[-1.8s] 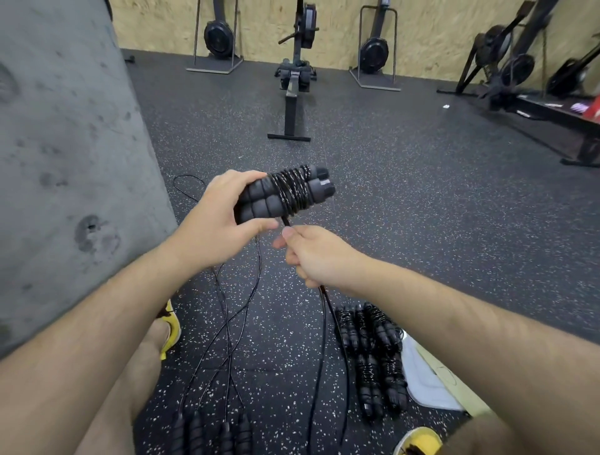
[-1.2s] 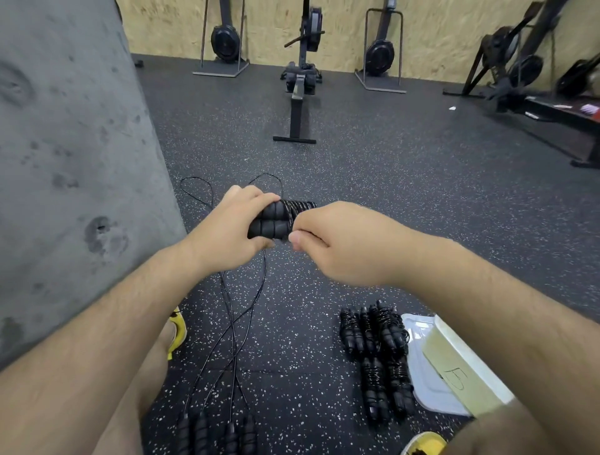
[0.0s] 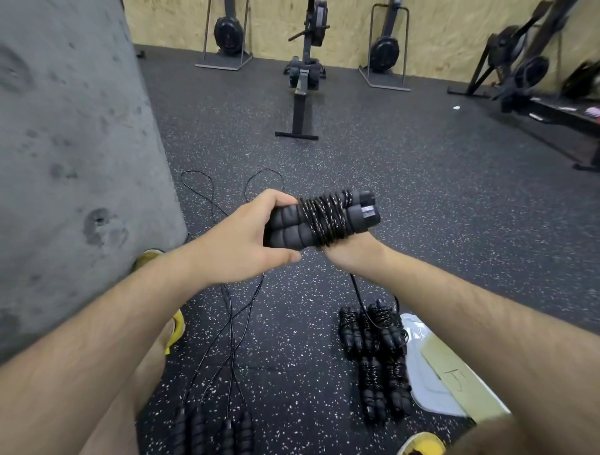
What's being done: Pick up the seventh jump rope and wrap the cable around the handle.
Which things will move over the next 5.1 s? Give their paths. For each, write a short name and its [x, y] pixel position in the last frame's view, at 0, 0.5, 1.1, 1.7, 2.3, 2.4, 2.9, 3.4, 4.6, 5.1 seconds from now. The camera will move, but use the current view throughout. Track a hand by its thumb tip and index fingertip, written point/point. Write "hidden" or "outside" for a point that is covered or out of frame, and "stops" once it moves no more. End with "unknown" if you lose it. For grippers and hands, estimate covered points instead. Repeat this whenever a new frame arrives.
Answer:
black jump rope with foam handles: [319, 221] [302, 207] [298, 217] [353, 242] [316, 179] [308, 178] [273, 151] [272, 151] [279, 168] [282, 173]
left hand: [303, 257]/[296, 204] [284, 238]/[284, 191] [275, 231]/[290, 191] [321, 262]/[334, 213] [303, 213]/[284, 167] [296, 212]/[277, 169] [283, 188]/[257, 171] [283, 181]/[275, 177] [287, 201]/[287, 155] [295, 201]/[290, 160]

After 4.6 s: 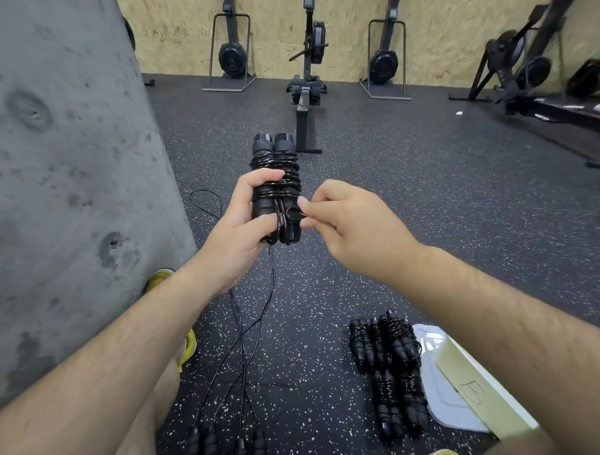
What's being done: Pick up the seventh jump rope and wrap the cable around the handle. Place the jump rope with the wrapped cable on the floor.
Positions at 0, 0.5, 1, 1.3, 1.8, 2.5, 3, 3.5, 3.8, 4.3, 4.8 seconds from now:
black jump rope with foam handles: [277, 189] [279, 193] [264, 187] [271, 192] [278, 195] [276, 186] [307, 196] [352, 234] [363, 296] [363, 390] [359, 405]
left hand: [286, 220]/[284, 177] [293, 220]/[287, 181] [267, 230]/[276, 176] [271, 237]/[283, 179] [275, 247]/[289, 191] [287, 249]/[287, 200] [310, 250]/[298, 177] [346, 255]/[345, 212] [355, 310]/[359, 281] [355, 400]/[356, 378] [352, 356]/[350, 341]
right hand: [308, 216]/[303, 207] [303, 214]/[298, 207] [287, 209]/[278, 196] [291, 215]/[276, 206] [270, 217]/[257, 218] [272, 237]/[266, 227] [299, 227]/[312, 179] [367, 260]/[357, 215] [364, 307]/[369, 282] [361, 400]/[366, 379] [355, 355]/[352, 340]

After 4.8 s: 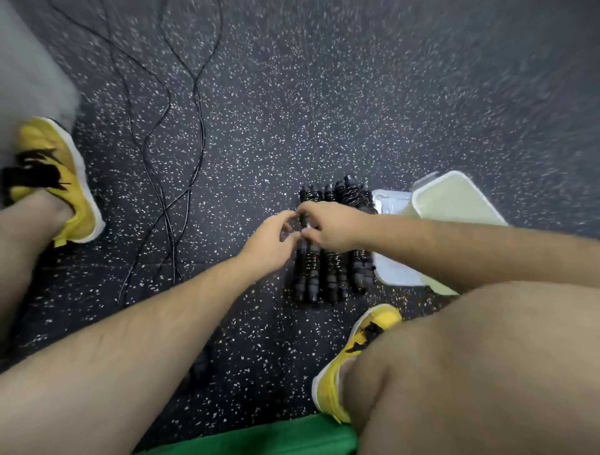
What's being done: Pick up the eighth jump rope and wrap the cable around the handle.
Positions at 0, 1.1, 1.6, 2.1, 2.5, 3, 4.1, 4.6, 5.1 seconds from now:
black jump rope with foam handles: hidden [182, 345] [176, 336] [122, 284] hidden [144, 70] hidden hidden hidden
left hand: [298, 231]/[298, 214] [186, 302]/[177, 298] [187, 277]/[194, 282] [150, 203]/[163, 211] outside outside [167, 37]/outside [158, 11]/outside [211, 26]/outside
right hand: [300, 231]/[300, 213] [186, 308]/[201, 295] [195, 282]/[188, 279] [137, 180]/[151, 201] outside outside [230, 19]/outside [210, 7]/outside [184, 6]/outside

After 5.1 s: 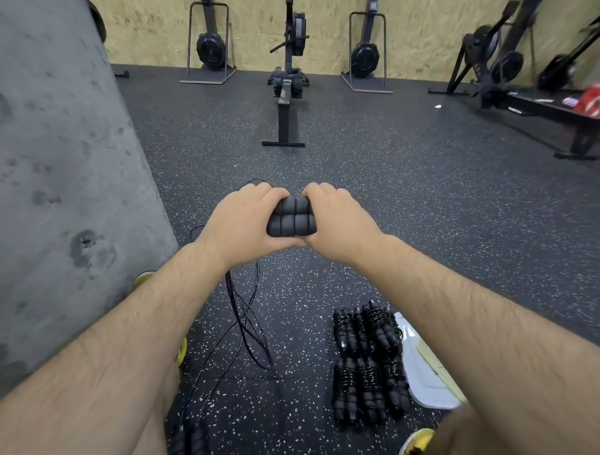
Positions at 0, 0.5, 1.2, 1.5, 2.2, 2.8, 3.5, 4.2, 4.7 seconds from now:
black jump rope with foam handles: [292, 216] [300, 208] [293, 186] [287, 185] [264, 217] [290, 216] [287, 224] [276, 228] [301, 238]
left hand: [307, 244]/[285, 203] [317, 229]/[300, 186] [305, 205]/[289, 172] [292, 206]/[283, 158] [265, 236]/[268, 190] [299, 242]/[296, 186] [290, 247]/[288, 197] [282, 250]/[276, 209] [306, 261]/[297, 216]
right hand: [296, 235]/[307, 203] [315, 219]/[315, 193] [251, 260]/[259, 232] [216, 256]/[204, 263] [294, 208]/[311, 222] [308, 211]/[323, 227] [304, 227]/[315, 230] [310, 211]/[308, 217] [325, 218]/[315, 226]

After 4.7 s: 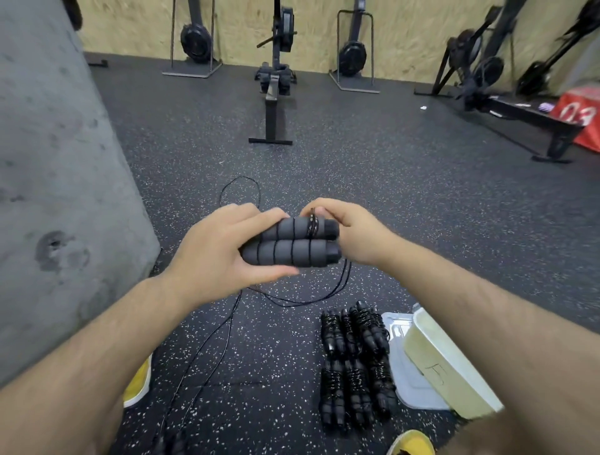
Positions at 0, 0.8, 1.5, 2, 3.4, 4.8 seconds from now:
black jump rope with foam handles: [289, 242] [245, 220] [288, 260] [285, 229] [284, 257] [250, 225]
left hand: [295, 267]/[285, 219] [255, 243]/[236, 204] [291, 284]/[288, 236] [295, 258]/[283, 212] [285, 282]/[283, 228] [245, 248]/[245, 201]
right hand: [314, 221]/[304, 230] [266, 266]/[282, 282] [313, 213]/[308, 219] [309, 241]/[300, 251] [297, 206]/[296, 214] [276, 252]/[296, 268]

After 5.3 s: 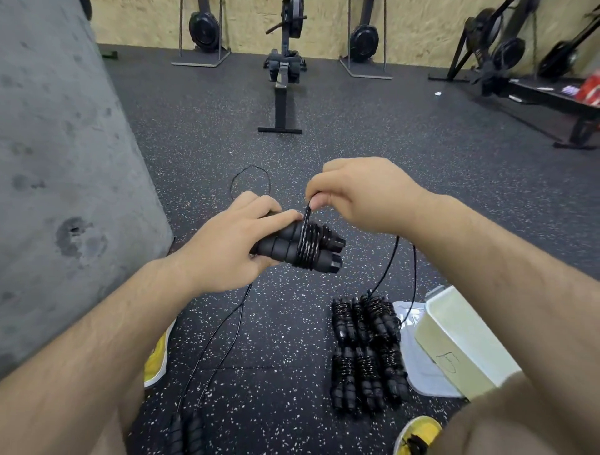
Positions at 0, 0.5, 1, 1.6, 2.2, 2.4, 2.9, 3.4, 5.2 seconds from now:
black jump rope with foam handles: [297, 244] [303, 236] [290, 214] [266, 222] [300, 259] [307, 251] [291, 215] [251, 210] [270, 218]
left hand: [273, 257]/[295, 214] [283, 267]/[298, 211] [277, 245]/[275, 191] [242, 239]/[257, 198] [258, 260]/[299, 235] [270, 264]/[301, 225] [273, 247]/[276, 194] [238, 232]/[239, 189] [235, 235]/[248, 200]
right hand: [309, 196]/[307, 199] [323, 248]/[314, 253] [282, 242]/[276, 264] [291, 242]/[310, 257] [308, 198]/[310, 200] [313, 199]/[308, 202] [288, 241]/[292, 264] [268, 251]/[281, 270] [269, 269]/[276, 288]

